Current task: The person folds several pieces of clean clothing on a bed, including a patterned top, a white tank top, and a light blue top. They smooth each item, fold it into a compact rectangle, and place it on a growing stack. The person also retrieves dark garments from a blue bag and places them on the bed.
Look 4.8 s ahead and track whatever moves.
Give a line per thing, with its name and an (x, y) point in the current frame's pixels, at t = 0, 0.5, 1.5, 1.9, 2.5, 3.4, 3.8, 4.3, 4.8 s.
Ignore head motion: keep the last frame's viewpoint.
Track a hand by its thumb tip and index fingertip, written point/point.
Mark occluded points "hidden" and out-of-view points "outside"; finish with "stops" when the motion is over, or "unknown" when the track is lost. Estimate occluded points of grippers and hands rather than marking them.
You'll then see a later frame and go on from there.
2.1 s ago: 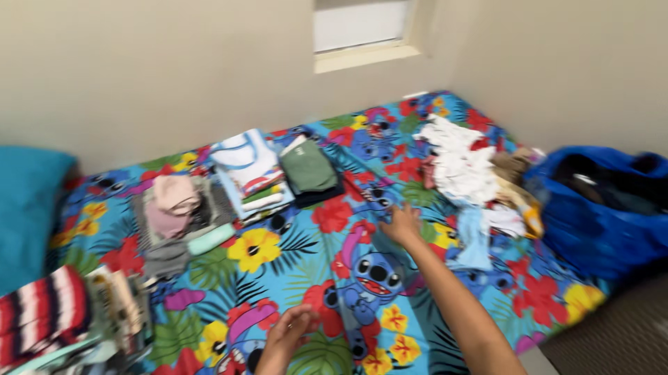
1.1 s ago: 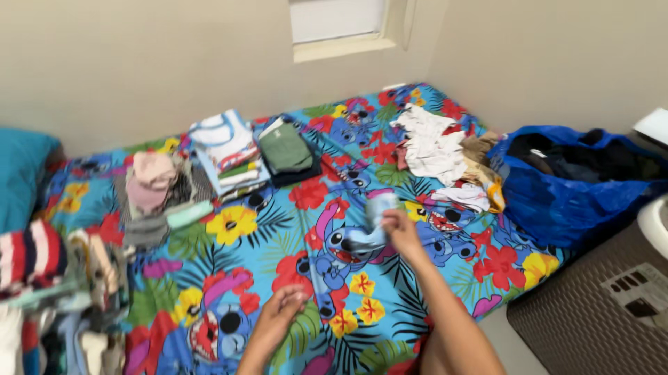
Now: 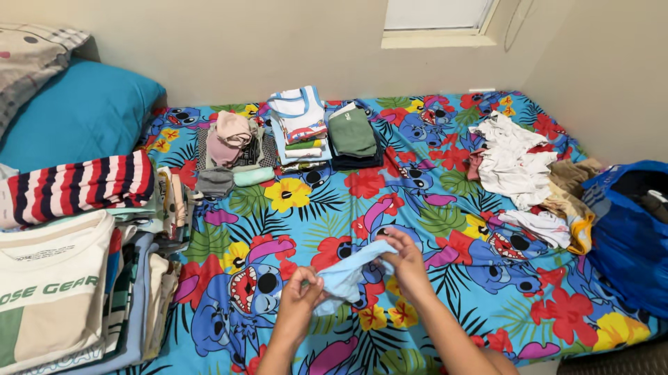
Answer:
light blue tank top: (348, 274) (348, 283) (347, 264) (356, 302) (360, 292) (352, 300) (352, 299) (332, 302) (354, 293)
left hand: (321, 278)/(315, 281) (343, 283)/(351, 287) (298, 271)/(313, 259) (355, 289)/(350, 268) (339, 293)/(328, 261) (315, 288)/(319, 269) (320, 288)/(339, 273) (289, 303)/(334, 256) (322, 284)/(318, 273)
right hand: (383, 251)/(386, 230) (363, 269)/(389, 249) (397, 241)/(383, 241) (354, 280)/(358, 265) (375, 271)/(366, 266) (368, 273)/(357, 270) (369, 261)/(367, 253) (354, 292)/(354, 271) (424, 240)/(414, 235)

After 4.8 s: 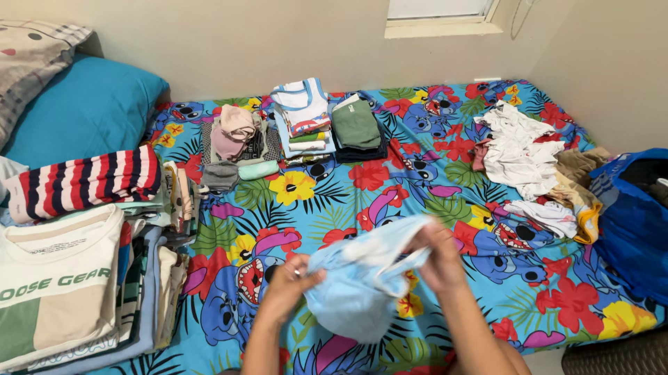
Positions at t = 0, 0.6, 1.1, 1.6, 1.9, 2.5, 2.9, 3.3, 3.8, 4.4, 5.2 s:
light blue tank top: (357, 281) (390, 267) (358, 292) (328, 288) (347, 303) (356, 298) (366, 286) (361, 274) (352, 271) (356, 283) (345, 283)
left hand: (326, 274)/(322, 263) (266, 247)/(268, 241) (337, 266)/(344, 258) (260, 247)/(281, 252) (308, 258)/(314, 263) (297, 267)/(311, 251) (280, 250)/(298, 244) (280, 255)/(285, 241) (275, 252)/(295, 249) (329, 282)/(335, 275) (330, 288)/(331, 269)
right hand: (427, 229)/(417, 225) (423, 238)/(420, 201) (356, 272)/(347, 250) (378, 283)/(374, 281) (384, 270)/(398, 283) (414, 274)/(407, 274) (424, 260)/(421, 247) (407, 237)/(401, 217) (444, 218)/(426, 201) (427, 234)/(421, 220) (363, 273)/(376, 272)

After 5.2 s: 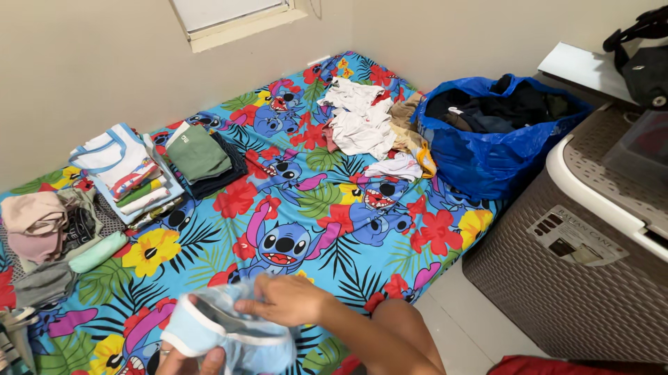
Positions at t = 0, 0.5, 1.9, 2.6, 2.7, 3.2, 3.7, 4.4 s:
light blue tank top: (232, 331) (218, 318) (319, 231) (320, 229) (320, 229) (327, 222) (311, 216) (311, 216)
small black garment: hidden hidden (508, 80) (554, 21) (558, 17) (484, 57) (373, 215) (358, 238)
blue shopping bag: (496, 138) (496, 138) (496, 138) (496, 138) (496, 138) (496, 138) (496, 138) (488, 113)
left hand: (218, 345)/(210, 326) (192, 328)/(175, 313) (342, 249)/(331, 236) (341, 250)/(331, 234) (341, 251)/(331, 235) (359, 237)/(338, 229) (372, 200)/(358, 192) (352, 220)/(344, 222)
right hand: (244, 312)/(266, 297) (282, 277)/(283, 281) (559, 57)/(550, 61) outside/(601, 2) outside (524, 36)/(518, 44) (431, 128)/(444, 108) (432, 168)/(448, 150)

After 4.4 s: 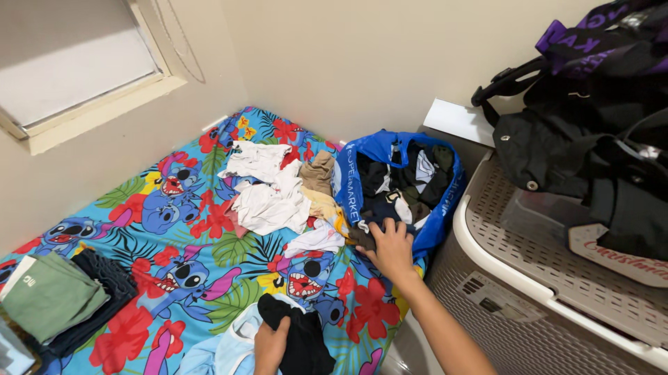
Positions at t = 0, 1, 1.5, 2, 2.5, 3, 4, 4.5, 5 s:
bunch of brown and navy garments: (376, 219) (376, 219) (382, 223) (385, 239) (405, 249) (356, 259) stops
olive green boxer briefs: hidden hidden hidden (417, 199) (351, 247) (345, 259) (328, 274) (323, 281) (301, 293)
olive green boxer briefs: (441, 167) (441, 167) (441, 167) (441, 167) (441, 167) (441, 167) (437, 156) (386, 208) (357, 314)
left hand: (287, 317)/(281, 317) (288, 312)/(269, 306) (380, 268)/(376, 230) (391, 271)/(367, 240) (350, 261)/(356, 257) (341, 273)/(334, 260) (329, 294)/(325, 293) (327, 300)/(315, 291) (352, 307)/(339, 282)
right hand: (359, 248)/(370, 225) (360, 258)/(366, 239) (392, 204)/(393, 202) (408, 194)/(415, 195) (362, 267)/(364, 262) (358, 289)/(361, 280) (410, 175)/(437, 160) (356, 268)/(377, 244) (336, 361)/(333, 332)

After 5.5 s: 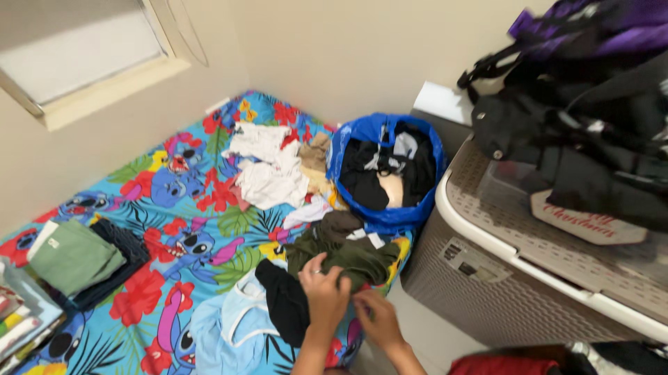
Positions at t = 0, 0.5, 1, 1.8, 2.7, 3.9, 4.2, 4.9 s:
olive green boxer briefs: (350, 258) (281, 333) (212, 331) (215, 337) (307, 279) (291, 254) stops
black underwear: hidden hidden hidden hidden hidden (314, 224) (327, 242) (328, 240)
left hand: (345, 276)/(342, 268) (293, 273)/(290, 272) (130, 320)/(95, 300) outside/(103, 367) (294, 253)/(286, 223) (323, 257)/(311, 239) (289, 256)/(284, 242) (270, 247)/(245, 217)
right hand: (355, 304)/(355, 295) (305, 317)/(300, 285) (298, 329)/(281, 300) (291, 279)/(296, 256) (339, 248)/(336, 222) (319, 246)/(329, 205) (392, 192)/(390, 169) (403, 187)/(393, 184)

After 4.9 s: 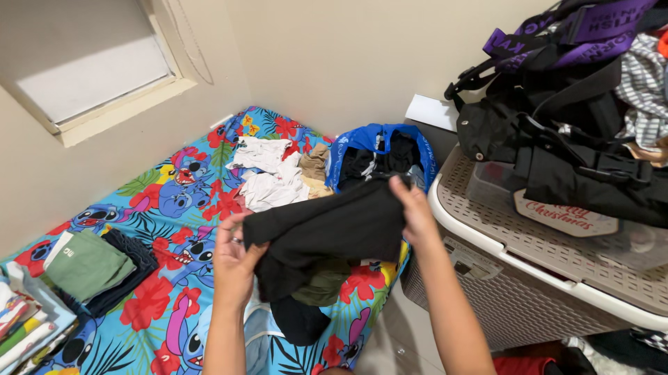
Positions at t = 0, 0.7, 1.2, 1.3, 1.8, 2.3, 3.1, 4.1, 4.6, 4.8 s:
black shorts: hidden (403, 145) (401, 152) (399, 158) (374, 198) (370, 256) (311, 274) (333, 233) stops
black garment with white print: hidden (360, 174) (360, 174) (360, 174) (360, 174) (360, 174) (360, 174) (360, 174) (361, 186) (368, 189)
left hand: (269, 241)/(247, 214) (328, 292)/(324, 259) unknown
right hand: (393, 184)/(384, 182) (383, 179)/(380, 175) (391, 179)/(395, 174) (388, 194)/(392, 190) (348, 238)/(356, 227) (392, 184)/(395, 175) (336, 247)/(336, 222) (393, 189)/(398, 170) (366, 178)/(367, 168) (398, 157)/(401, 153)

